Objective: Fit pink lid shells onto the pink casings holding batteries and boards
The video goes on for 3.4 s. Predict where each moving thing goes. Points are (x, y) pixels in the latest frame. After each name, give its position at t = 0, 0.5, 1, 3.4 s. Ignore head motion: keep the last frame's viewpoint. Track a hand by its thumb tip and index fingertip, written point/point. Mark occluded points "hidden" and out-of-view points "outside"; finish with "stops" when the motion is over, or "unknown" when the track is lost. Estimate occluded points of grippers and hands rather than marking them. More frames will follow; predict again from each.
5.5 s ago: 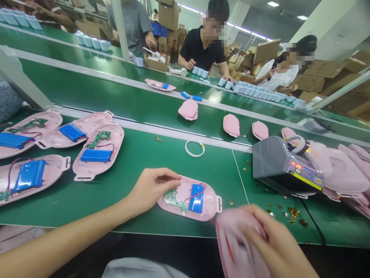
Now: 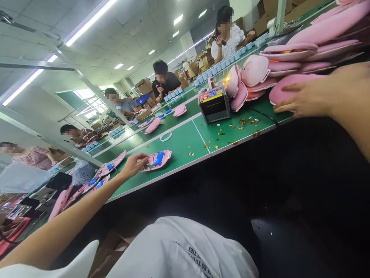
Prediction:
pink casing with battery and board: (156, 161) (154, 159) (149, 160) (147, 163)
pink lid shell: hidden hidden (154, 159) (147, 150)
left hand: (150, 157)/(148, 161) (146, 153)/(146, 155) (137, 154)/(139, 157) (141, 150)/(144, 151)

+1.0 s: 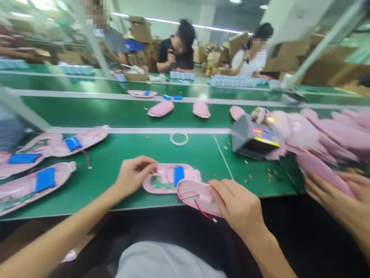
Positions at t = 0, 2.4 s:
pink casing with battery and board: (171, 178) (162, 176)
pink lid shell: (202, 198) (161, 154)
left hand: (155, 163)/(154, 166) (155, 153)/(153, 152)
right hand: (215, 181)/(213, 181) (266, 145)/(259, 150)

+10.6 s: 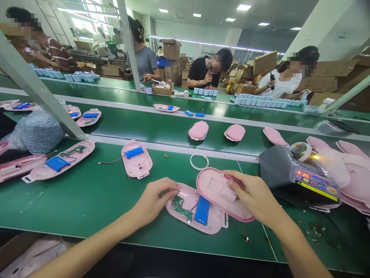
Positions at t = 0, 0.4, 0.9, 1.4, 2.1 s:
pink lid shell: (225, 195) (195, 172) (196, 178) (195, 186) (199, 182)
left hand: (178, 190)/(182, 195) (175, 186)/(179, 188) (170, 184)/(172, 184) (181, 188)/(181, 177) (190, 181)/(189, 181)
right hand: (229, 179)/(217, 175) (202, 163)/(200, 161) (191, 181)/(199, 169) (193, 176)/(202, 159) (317, 201)/(297, 203)

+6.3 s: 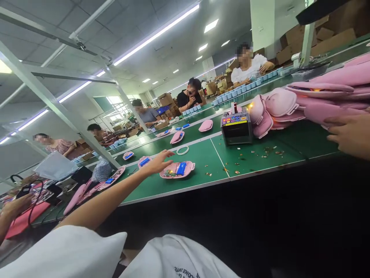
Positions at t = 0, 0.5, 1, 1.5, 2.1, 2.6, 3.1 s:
pink lid shell: hidden hidden (199, 171) (167, 155) (164, 160) (168, 159) (169, 159)
left hand: (174, 161)/(177, 157) (166, 165)/(169, 166) (160, 163)/(163, 164) (153, 160)/(155, 160) (158, 159)/(158, 159) (162, 157)/(168, 159) (163, 157)/(168, 159)

